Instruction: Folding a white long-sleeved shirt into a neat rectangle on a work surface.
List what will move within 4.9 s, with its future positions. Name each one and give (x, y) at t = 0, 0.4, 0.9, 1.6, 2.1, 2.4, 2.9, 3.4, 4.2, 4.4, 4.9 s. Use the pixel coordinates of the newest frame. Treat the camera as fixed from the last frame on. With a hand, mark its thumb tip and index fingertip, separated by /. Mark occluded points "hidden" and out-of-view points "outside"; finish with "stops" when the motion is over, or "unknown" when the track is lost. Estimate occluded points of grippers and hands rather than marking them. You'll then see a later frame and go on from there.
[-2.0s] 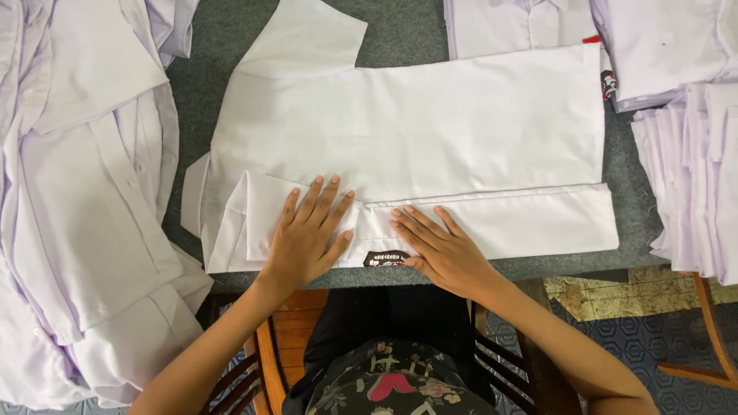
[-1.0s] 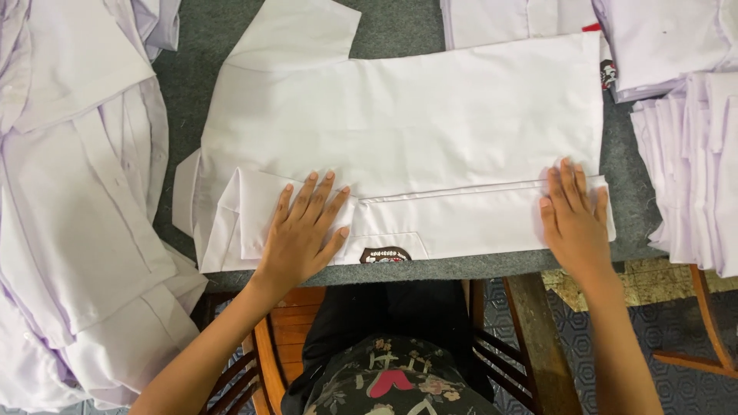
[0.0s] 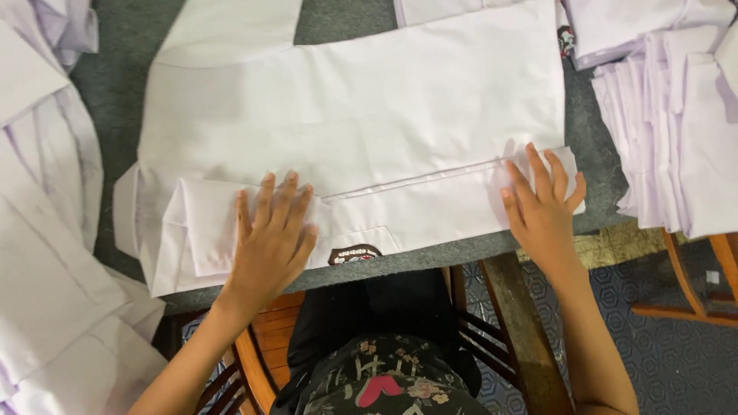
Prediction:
left hand: (314, 229)/(312, 188) (451, 225)/(452, 183) (464, 210)/(470, 170) (461, 210)/(465, 168) (414, 197)/(420, 160) stops
right hand: (505, 191)/(508, 165) (506, 191)/(478, 185) (515, 180)/(496, 160) (497, 177)/(512, 144) (448, 220)/(437, 209) (460, 211)/(446, 189) (447, 219)/(436, 200) (448, 210)/(447, 175) (443, 216)/(445, 194) (447, 216)/(451, 201) (465, 206)/(462, 223)

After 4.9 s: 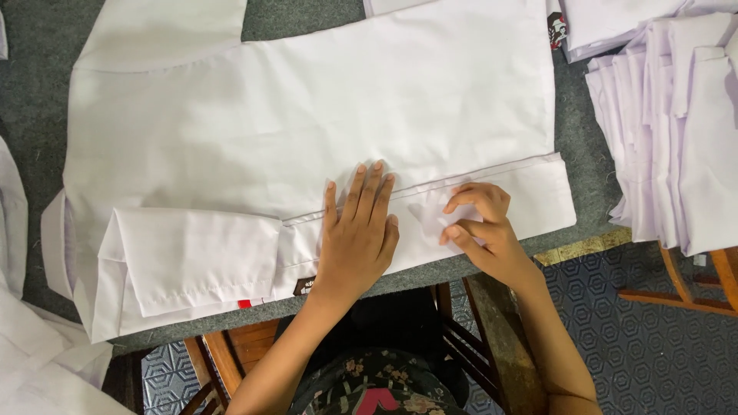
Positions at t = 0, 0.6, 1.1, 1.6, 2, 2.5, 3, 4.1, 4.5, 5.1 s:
right hand: (446, 230)/(443, 245) (444, 231)/(450, 260) (454, 234)/(460, 270) (456, 230)/(443, 256) (452, 223)/(435, 205) (481, 173)/(492, 142) (499, 152)/(497, 125) (465, 149)/(470, 144) (485, 121)/(497, 123) (475, 131)/(487, 135)

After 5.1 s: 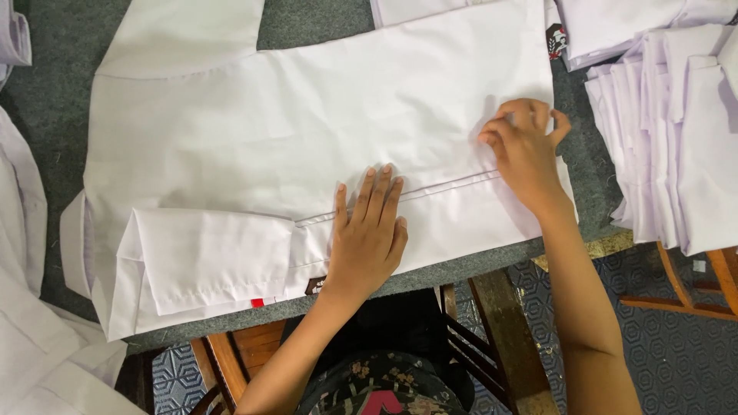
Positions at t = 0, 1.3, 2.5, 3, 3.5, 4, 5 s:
white shirt with red tag and black badge: (322, 156) (322, 156) (322, 156) (322, 156) (330, 171) (342, 169) (343, 166)
left hand: (400, 222)/(399, 180) (399, 221)/(399, 179) (399, 228)/(407, 193) (379, 252)/(404, 226) (113, 313)/(78, 290) (112, 316)/(81, 294) (206, 249)/(176, 216)
right hand: (478, 136)/(489, 140) (492, 138)/(486, 134) (502, 199)/(489, 166) (486, 207)/(485, 162) (552, 168)/(570, 156) (566, 156)/(589, 168) (175, 253)/(138, 217)

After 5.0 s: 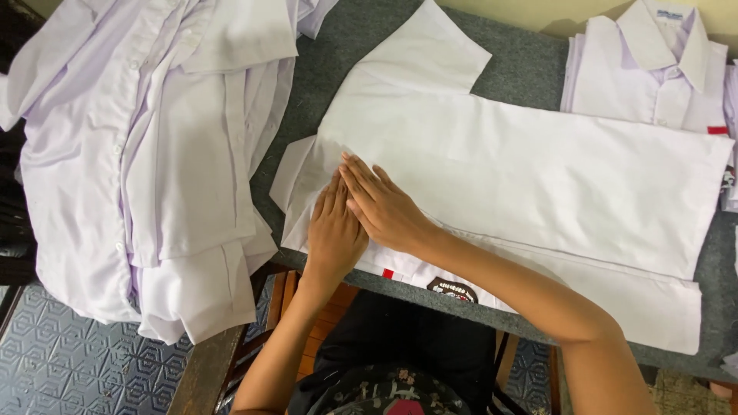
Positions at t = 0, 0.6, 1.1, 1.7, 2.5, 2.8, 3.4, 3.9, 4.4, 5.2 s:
white shirt with red tag and black badge: (490, 202) (490, 202) (490, 202) (490, 202) (492, 202) (499, 200) (498, 215) (497, 228) (495, 230) (486, 229)
left hand: (363, 211)/(357, 178) (349, 198)/(339, 169) (365, 197)/(368, 162) (357, 169)/(365, 144) (371, 70)/(357, 62) (367, 62)/(353, 62) (354, 99)/(352, 108) (348, 157)/(340, 160) (343, 166)/(331, 165) (398, 136)/(391, 72)
right hand: (347, 203)/(339, 166) (369, 242)/(361, 198) (365, 254)/(356, 221) (501, 212)/(491, 201) (716, 145)/(724, 149) outside/(737, 155) outside (694, 263)/(708, 256) (695, 265)/(713, 256) (678, 223)/(705, 214)

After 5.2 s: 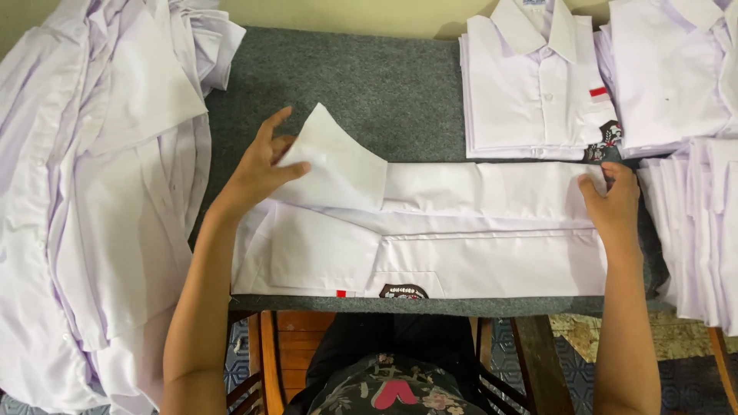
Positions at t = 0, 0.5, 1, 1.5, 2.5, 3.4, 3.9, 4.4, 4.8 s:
left hand: (308, 165)/(290, 109) (276, 192)/(293, 183) (217, 172)/(229, 169) (253, 179)/(249, 187) (261, 164)/(232, 142) (349, 181)/(350, 152) (387, 208)/(378, 164) (386, 207)/(378, 164) (385, 204)/(368, 160)
right hand: (584, 179)/(605, 165) (592, 175)/(604, 169) (598, 172)/(604, 182) (602, 171)/(607, 183) (602, 173)/(607, 181) (459, 181)/(458, 160) (413, 200)/(406, 172) (516, 199)/(512, 174) (559, 196)/(565, 167)

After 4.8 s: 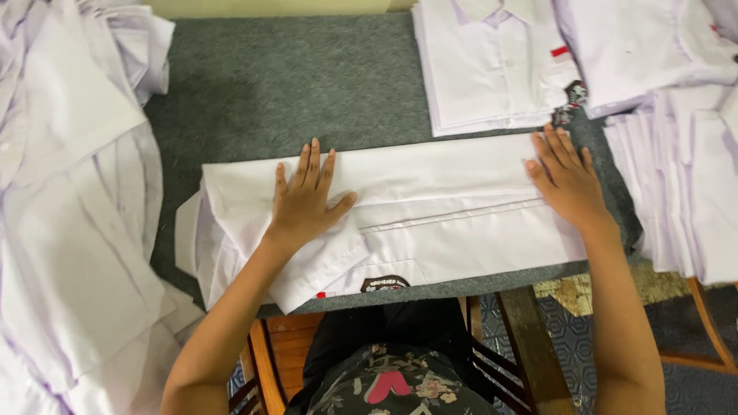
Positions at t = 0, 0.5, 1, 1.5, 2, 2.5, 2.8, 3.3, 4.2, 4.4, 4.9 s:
left hand: (355, 194)/(331, 150) (284, 182)/(267, 146) (265, 167)/(250, 138) (200, 166)/(181, 198) (195, 159)/(189, 193) (206, 161)/(205, 191) (205, 161)/(208, 185) (205, 159)/(210, 165) (216, 162)/(213, 167) stops
right hand: (530, 164)/(534, 133) (530, 164)/(534, 134) (531, 164)/(535, 133) (531, 163)/(534, 134) (529, 164)/(534, 136) (529, 165)/(533, 137) (538, 161)/(547, 134) (403, 186)/(382, 172) (325, 193)/(304, 177) (378, 190)/(359, 171) (496, 173)/(485, 147)

